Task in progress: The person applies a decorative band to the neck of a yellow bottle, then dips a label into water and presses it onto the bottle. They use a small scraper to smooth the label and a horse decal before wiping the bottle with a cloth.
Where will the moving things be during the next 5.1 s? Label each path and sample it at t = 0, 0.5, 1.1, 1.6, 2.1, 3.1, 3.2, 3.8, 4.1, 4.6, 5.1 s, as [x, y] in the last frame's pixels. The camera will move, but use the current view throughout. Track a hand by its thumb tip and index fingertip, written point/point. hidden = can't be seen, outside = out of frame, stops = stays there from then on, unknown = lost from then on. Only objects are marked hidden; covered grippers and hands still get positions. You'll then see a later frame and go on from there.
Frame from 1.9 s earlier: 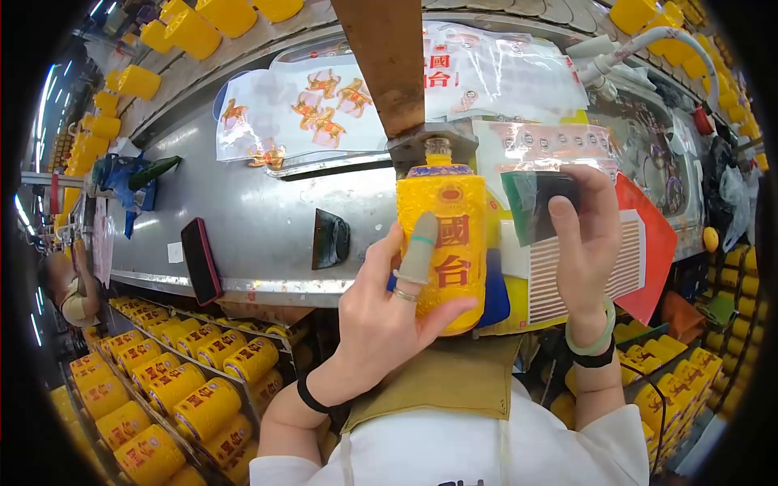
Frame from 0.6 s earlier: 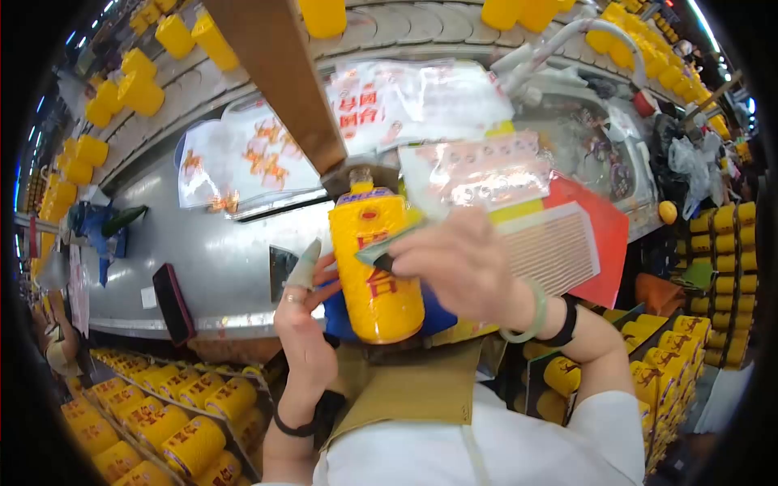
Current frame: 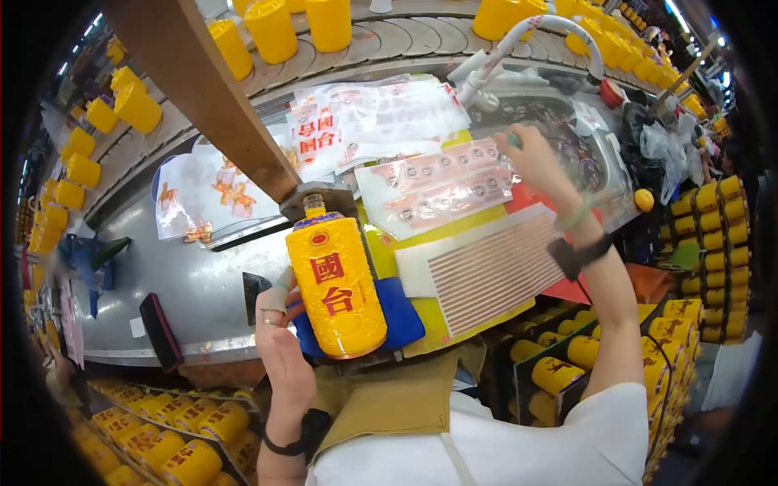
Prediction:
green and black scraper: [513, 140] [478, 210] [380, 370] [377, 290] [401, 296] stops
small round seal decal: hidden hidden [368, 327] [353, 319] stops
left hand: [276, 326]/[293, 273] [280, 323]/[292, 272] [363, 390]/[283, 283] [348, 340]/[305, 288] [342, 344]/[295, 286] [359, 349]/[303, 287] stops
right hand: [490, 144]/[504, 145] [498, 150]/[503, 153] [379, 350]/[370, 343] [352, 300]/[348, 282] [354, 314]/[375, 297] stops

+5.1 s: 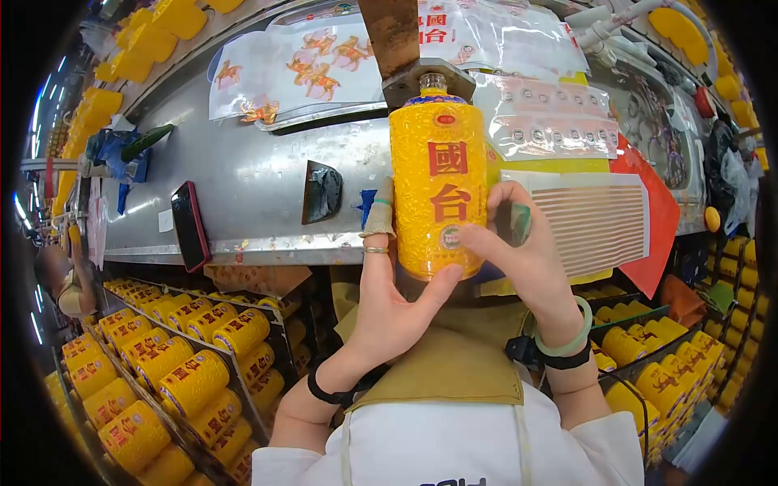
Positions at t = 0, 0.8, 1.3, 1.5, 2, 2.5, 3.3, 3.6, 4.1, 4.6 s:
green and black scraper: [518, 222] [496, 221] [511, 266] [501, 284] [491, 302] [512, 275] [519, 257] [522, 250] [475, 263] [494, 268]
small round seal decal: [451, 238] [449, 237] [434, 237] [468, 233] [484, 231] [449, 236] [441, 237] [440, 237] [438, 237] [471, 233]
left hand: [450, 271]/[398, 186] [462, 287]/[395, 192] [447, 258]/[388, 182] [453, 260]/[390, 184] [464, 267]/[398, 184] [440, 271]/[389, 192] [472, 261]/[422, 172] [475, 261]/[419, 169] [450, 264]/[395, 179] [446, 265]/[392, 182]
right hand: [461, 232]/[482, 212] [527, 237]/[526, 207] [519, 258]/[524, 241] [520, 264]/[524, 245] [495, 284]/[500, 267] [523, 259]/[524, 246] [530, 243]/[524, 229] [529, 243]/[530, 216] [480, 315]/[468, 304] [491, 318]/[480, 308]

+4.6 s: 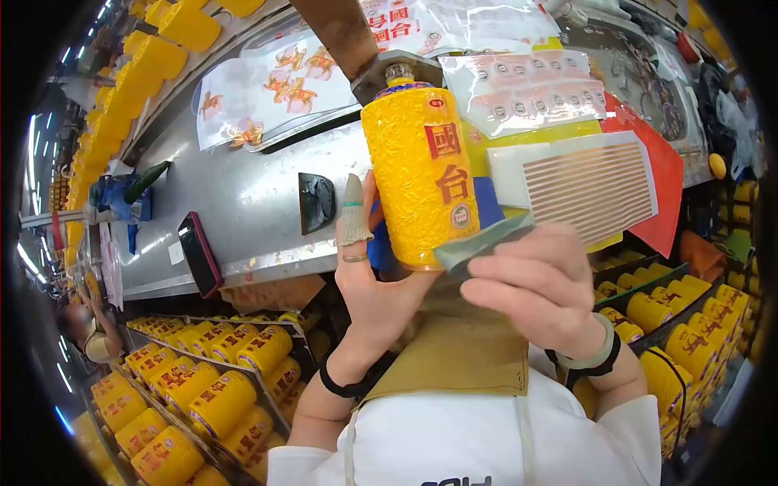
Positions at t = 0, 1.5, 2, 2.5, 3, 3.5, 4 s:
green and black scraper: [483, 247] [510, 255] [511, 256] [459, 264] [524, 220] [506, 211] [473, 218]
small round seal decal: [459, 216] [423, 226] [438, 224] [461, 213] [460, 215] [459, 215] hidden
left hand: [441, 252]/[371, 178] [440, 264]/[442, 234] [411, 256]/[391, 223] [426, 261]/[387, 222] [448, 262]/[373, 184] [446, 257]/[374, 177] [432, 258]/[374, 194]
right hand: [490, 300]/[472, 290] [519, 239]/[522, 216] [516, 238]/[521, 221] [463, 251]/[468, 228] [533, 212]/[532, 187] [516, 217]/[518, 180] [496, 270]/[477, 254]

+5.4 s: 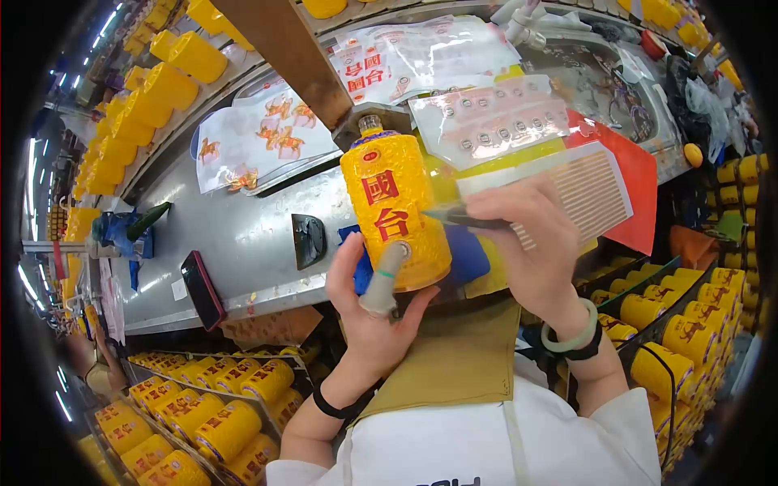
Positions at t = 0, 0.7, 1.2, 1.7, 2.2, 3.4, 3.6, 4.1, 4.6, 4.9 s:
yellow bottle with red characters: [395, 209] [422, 210] [432, 211] [428, 214] [394, 206] stops
green and black scraper: [466, 217] [532, 211] [522, 208] [478, 203] [426, 227] [429, 286] [437, 272] [473, 262] [474, 251] [435, 280]
small round seal decal: [402, 250] hidden hidden hidden hidden [417, 245] [416, 244] [415, 245] [414, 245] [422, 243]
left hand: [432, 291]/[388, 244] [443, 274]/[444, 216] [453, 270]/[450, 207] [451, 276]/[442, 223] [434, 272]/[364, 208] [422, 269]/[347, 207] [421, 278]/[346, 209] [400, 273]/[357, 209] [415, 283]/[354, 213] [413, 282]/[349, 218]
right hand: [484, 223]/[480, 204] [533, 229]/[550, 209] [519, 227]/[534, 204] [476, 220]/[486, 201] [436, 231]/[434, 199] [447, 315]/[420, 310] [453, 313]/[428, 307] [471, 273]/[477, 248] [474, 262]/[478, 240] [452, 313]/[429, 304]

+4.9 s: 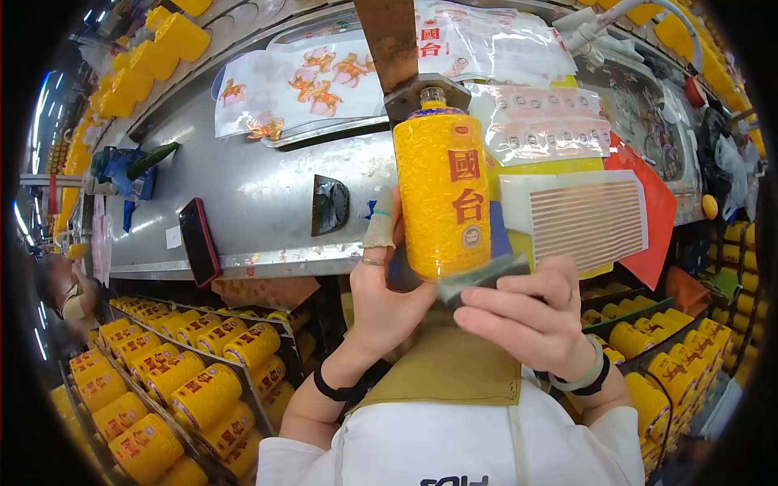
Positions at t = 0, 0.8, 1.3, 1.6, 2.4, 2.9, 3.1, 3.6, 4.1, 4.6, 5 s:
green and black scraper: [481, 278] [495, 299] [527, 253] [527, 202] [530, 166] [423, 112] [463, 78] [543, 145] [503, 149] [480, 213] [493, 286]
small round seal decal: [472, 237] [442, 241] stops
left hand: [446, 273]/[391, 193] [421, 273]/[398, 195] [462, 279]/[480, 221] [460, 265]/[474, 219] [225, 173]/[210, 113] [335, 194]/[332, 137] [402, 247]/[384, 178] [483, 292]/[471, 205] [451, 262]/[415, 194] [454, 263]/[391, 188] [435, 276]/[436, 263]
right hand: [490, 315]/[475, 304] [509, 282]/[516, 264] [536, 240]/[542, 219] [530, 209]/[533, 176] [539, 178]/[537, 150] [448, 132]/[432, 109] [486, 94]/[475, 61] [550, 143]/[557, 114] [511, 161]/[506, 130] [484, 272]/[459, 260] [502, 276]/[514, 259]

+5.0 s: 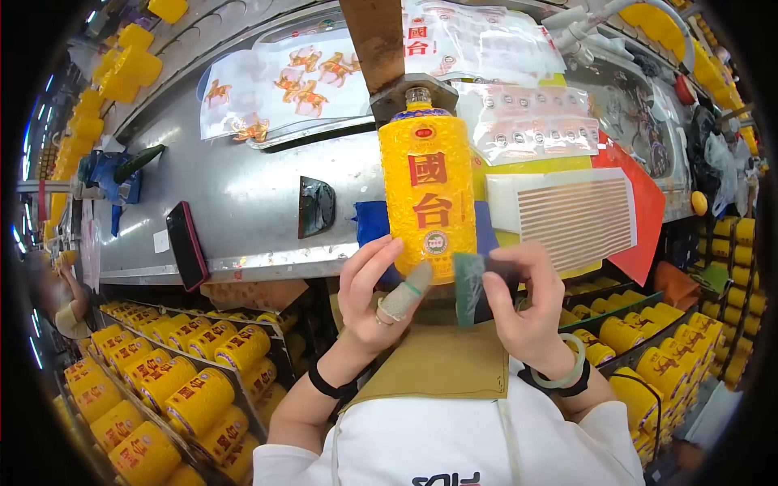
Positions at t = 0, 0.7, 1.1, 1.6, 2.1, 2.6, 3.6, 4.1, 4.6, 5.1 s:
green and black scraper: [481, 288] [505, 242] [460, 234] [498, 118] [547, 172] [555, 172] [568, 159] [562, 211] [555, 236] [523, 179]
orange horse decal: [308, 98] [308, 98] [308, 98] [308, 98] [308, 98] [308, 98] [308, 98] [301, 94] [343, 118] [426, 174]
left hand: [423, 277]/[424, 265] [456, 269]/[470, 240] [440, 267]/[398, 217] [430, 266]/[418, 223] [416, 259]/[411, 229] [445, 263]/[359, 194] [382, 262]/[347, 180] [324, 139]/[318, 108] [316, 130]/[313, 106] [432, 204]/[380, 126]
right hand: [490, 278]/[502, 260] [515, 236]/[523, 219] [478, 228]/[466, 201] [502, 128]/[499, 103] [555, 175]/[561, 150] [566, 172]/[573, 146] [532, 150]/[531, 134] [532, 189]/[527, 180] [524, 211]/[520, 199] [478, 170]/[477, 134]

